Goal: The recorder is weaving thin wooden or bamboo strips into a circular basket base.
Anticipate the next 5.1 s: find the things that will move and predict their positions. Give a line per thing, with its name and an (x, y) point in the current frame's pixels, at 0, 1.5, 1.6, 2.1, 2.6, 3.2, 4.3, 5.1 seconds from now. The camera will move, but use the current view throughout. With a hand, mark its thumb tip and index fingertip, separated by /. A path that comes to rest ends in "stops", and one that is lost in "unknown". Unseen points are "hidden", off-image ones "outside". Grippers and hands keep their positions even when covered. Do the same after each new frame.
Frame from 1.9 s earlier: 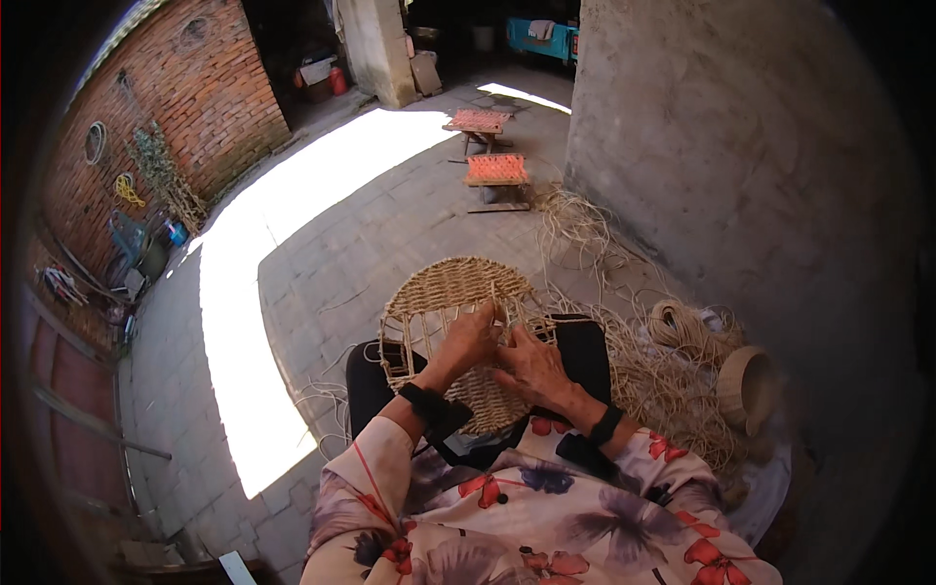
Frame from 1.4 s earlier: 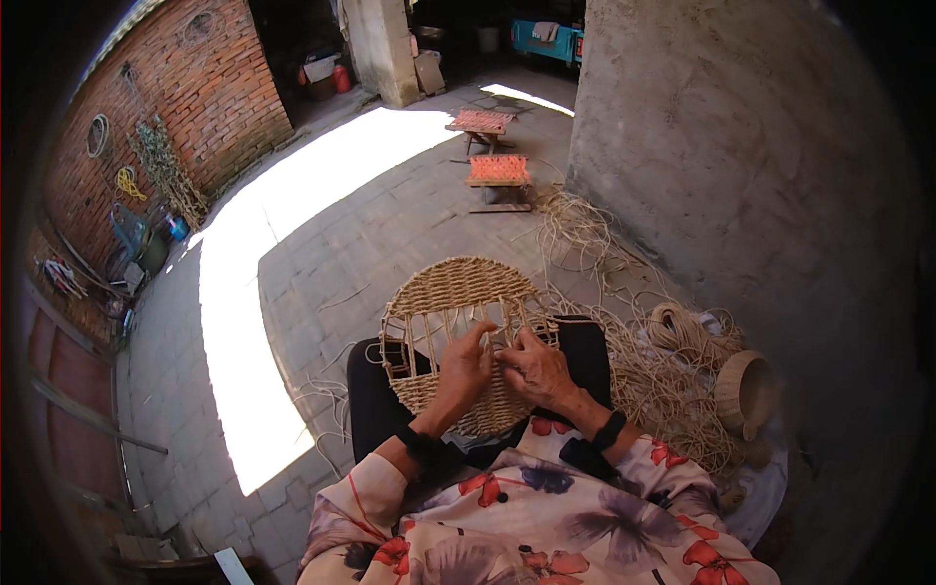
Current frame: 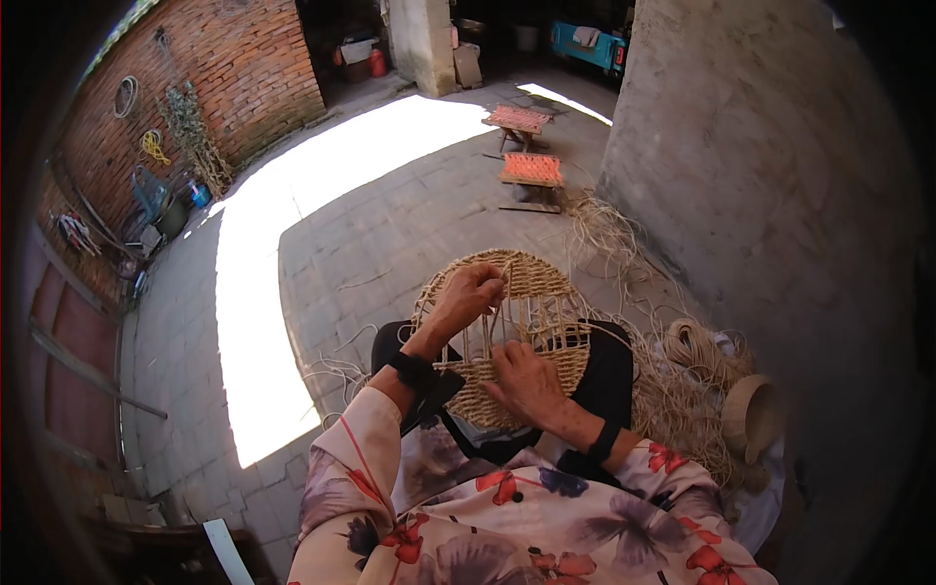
thin tan weaving strand: (497, 307) (436, 340) (449, 328) (467, 348) (471, 348) (426, 364) (392, 357) (464, 357)
left hand: (498, 282)/(499, 285) (420, 343)/(428, 343) (429, 333)/(437, 330) (448, 327)/(460, 308) (434, 353)/(435, 328) (405, 380)/(402, 378) (368, 368)/(360, 359) (442, 358)/(444, 350)
right hand: (488, 384)/(497, 348) (464, 357)/(456, 341) (467, 352)/(463, 344) (487, 343)/(493, 340) (520, 354)/(522, 343) (536, 354)/(537, 352) (536, 351)/(536, 349) (523, 353)/(516, 344)

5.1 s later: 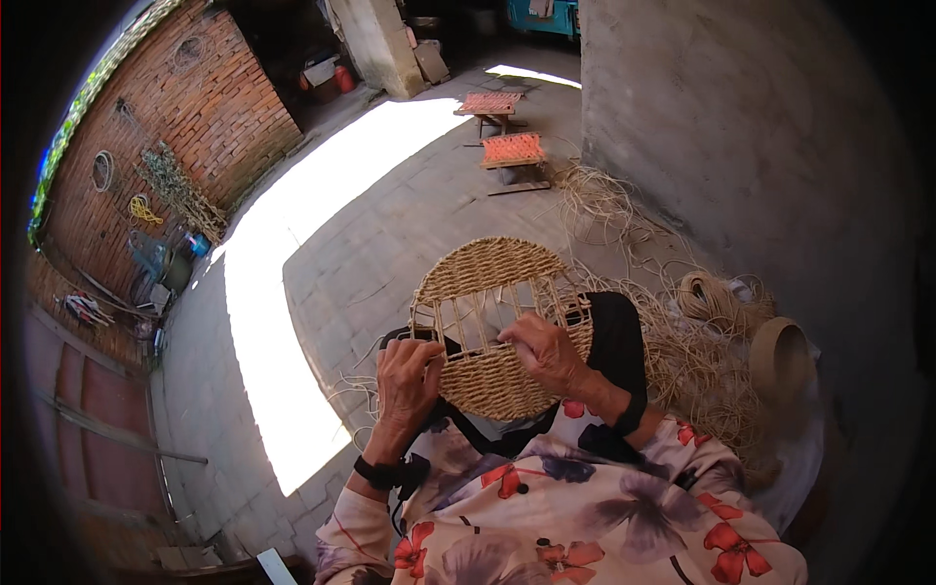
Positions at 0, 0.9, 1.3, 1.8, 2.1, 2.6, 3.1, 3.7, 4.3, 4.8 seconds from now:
round woven basket base: (500, 328) (494, 331) (493, 331) (495, 329) (488, 332) (470, 341) (501, 331) (492, 334) (497, 332) (501, 331)
thin tan weaving strand: (461, 355) (430, 366) (437, 364) (403, 366) (406, 362) (405, 363) (470, 314) (584, 270) (413, 366) (416, 362)
left hand: (440, 360)/(439, 352) (407, 368)/(402, 366) (422, 364)/(419, 362) (443, 386)/(444, 362) (444, 392)/(446, 368) (441, 378)/(434, 359) (419, 366)/(414, 370) (408, 369)/(407, 371) (414, 373)/(400, 369) (415, 370)/(404, 364)
right hand: (519, 340)/(510, 332) (483, 357)/(475, 354) (473, 348)/(461, 343) (456, 349)/(445, 345) (458, 360)/(450, 355) (407, 356)/(440, 358) (676, 128)/(650, 137) (631, 274)/(621, 280) (433, 371)/(434, 361) (429, 376)/(434, 371)

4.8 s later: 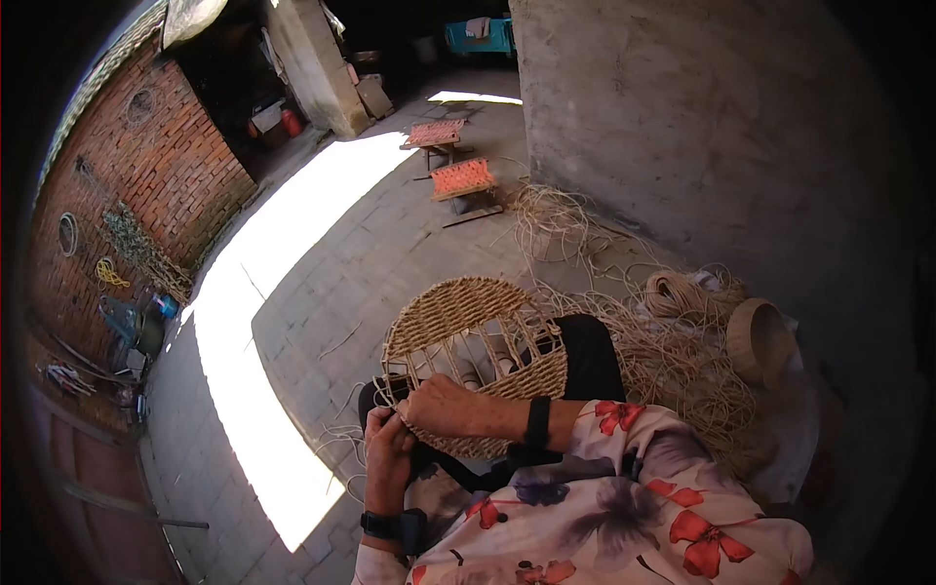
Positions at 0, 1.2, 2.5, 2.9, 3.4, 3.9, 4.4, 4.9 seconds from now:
thin tan weaving strand: (398, 407) (466, 391) (440, 337) (428, 370) (487, 368) (455, 357) (512, 341) (500, 339)
left hand: (398, 415)/(386, 410) (426, 420)/(420, 416) (436, 397)/(429, 402) (436, 404)/(431, 409) (464, 387)/(458, 389) (468, 387)/(462, 390) (493, 375)/(490, 374) (495, 368)/(490, 370)
right hand: (413, 419)/(416, 413) (513, 368)/(516, 357) (439, 341)/(434, 343) (439, 379)/(433, 365) (503, 341)/(500, 349) (468, 366)/(463, 355) (543, 340)/(544, 334) (506, 327)/(503, 329)

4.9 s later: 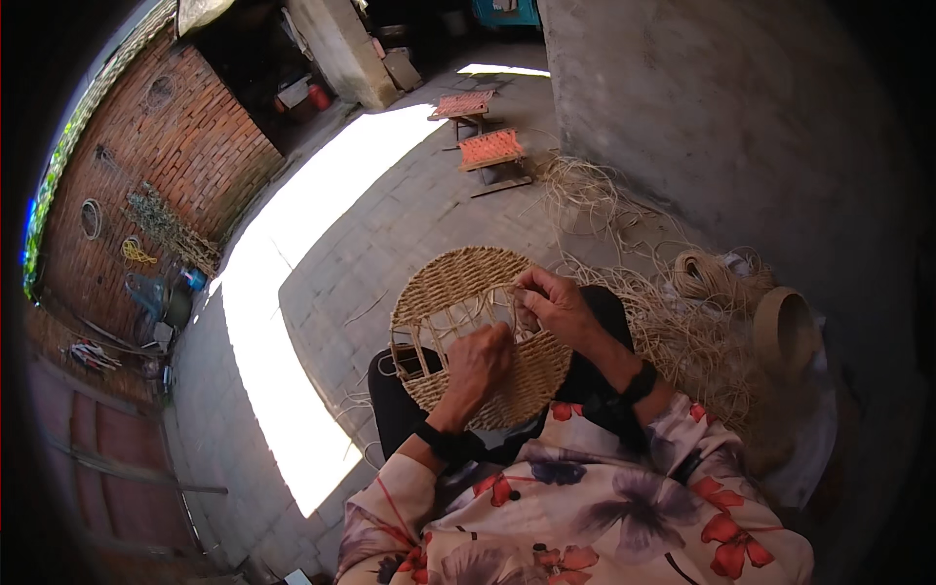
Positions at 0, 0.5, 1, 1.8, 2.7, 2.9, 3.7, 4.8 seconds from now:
thin tan weaving strand: (513, 310) (492, 303) (538, 293) (546, 285) (548, 297) (563, 287) (568, 295) (593, 285)
left hand: (508, 340)/(502, 342) (508, 345)/(501, 346) (511, 346)/(508, 341) (543, 312)/(540, 294) (539, 311)/(536, 306) (534, 309)/(530, 290) (538, 327)/(540, 321) (556, 324)/(567, 310)
right hand: (519, 297)/(516, 300) (508, 316)/(502, 309) (567, 285)/(569, 289) (546, 307)/(546, 299) (561, 318)/(564, 315) (573, 309)/(577, 306) (594, 278)/(589, 284) (616, 248)/(602, 282)

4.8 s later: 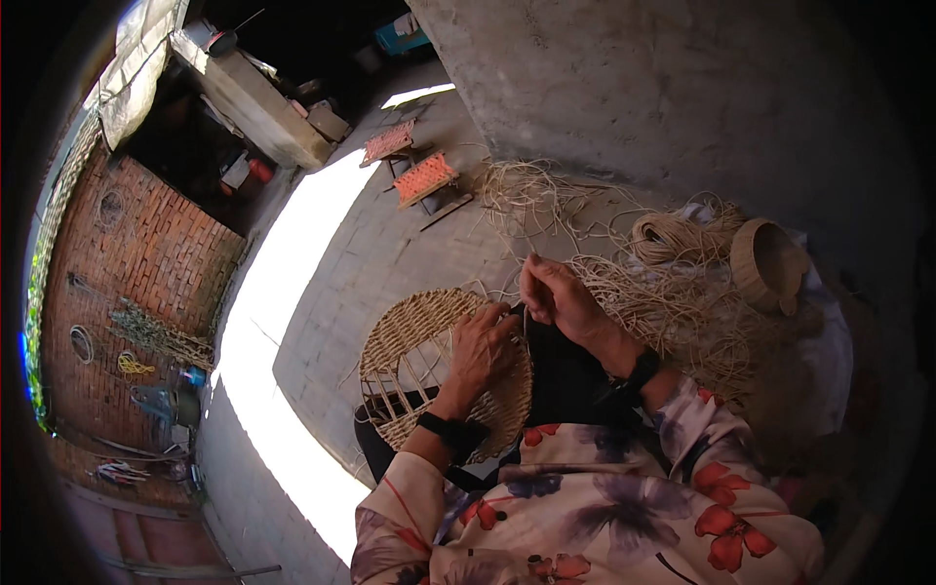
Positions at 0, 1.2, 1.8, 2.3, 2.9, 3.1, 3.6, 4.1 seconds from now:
thin tan weaving strand: (524, 300) (489, 340) (489, 355) (486, 364) (431, 383) (437, 368) (469, 368) (472, 358)
left hand: (509, 343)/(516, 326) (473, 348)/(476, 306) (481, 368)/(484, 357) (464, 389)/(465, 382) (426, 392)/(431, 391) (424, 383)/(433, 378) (454, 373)/(461, 340) (464, 378)/(470, 335)
right hand: (536, 256)/(533, 293) (514, 361)/(512, 356) (512, 356)/(507, 354) (522, 346)/(507, 343) (446, 392)/(437, 383) (459, 378)/(463, 375) (483, 369)/(488, 367) (485, 363)/(488, 358)

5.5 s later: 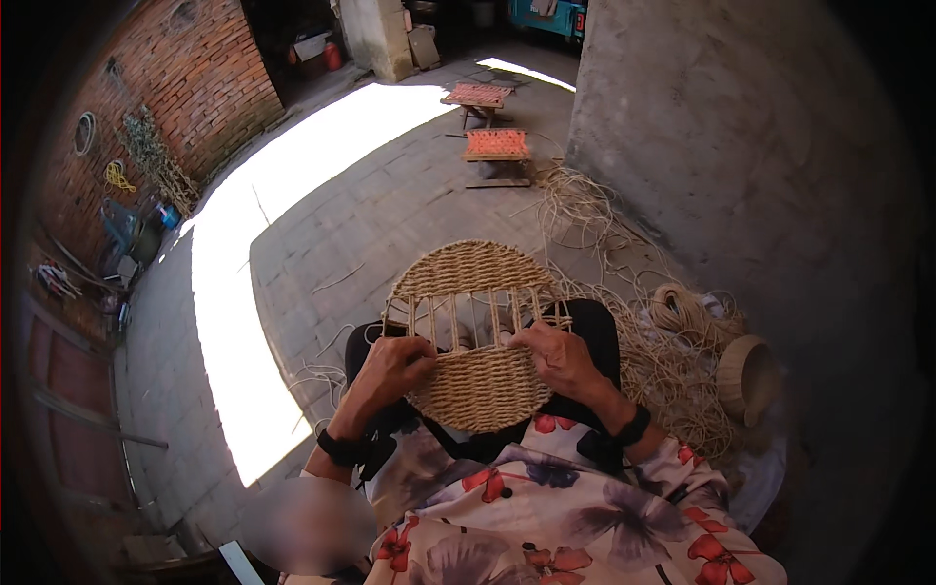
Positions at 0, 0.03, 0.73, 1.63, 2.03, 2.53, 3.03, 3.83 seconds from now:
left hand: (430, 363)/(431, 359) (430, 363)/(431, 359) (422, 361)/(419, 361) (450, 346)/(465, 326) (455, 346)/(480, 317) (424, 357)/(430, 352) (425, 352)/(421, 351) (388, 350)/(381, 355)
right hand: (543, 353)/(517, 341) (543, 353)/(516, 341) (546, 340)/(526, 333) (490, 348)/(495, 345) (473, 347)/(479, 340) (472, 355)/(469, 351) (492, 357)/(476, 350) (673, 376)/(668, 380)

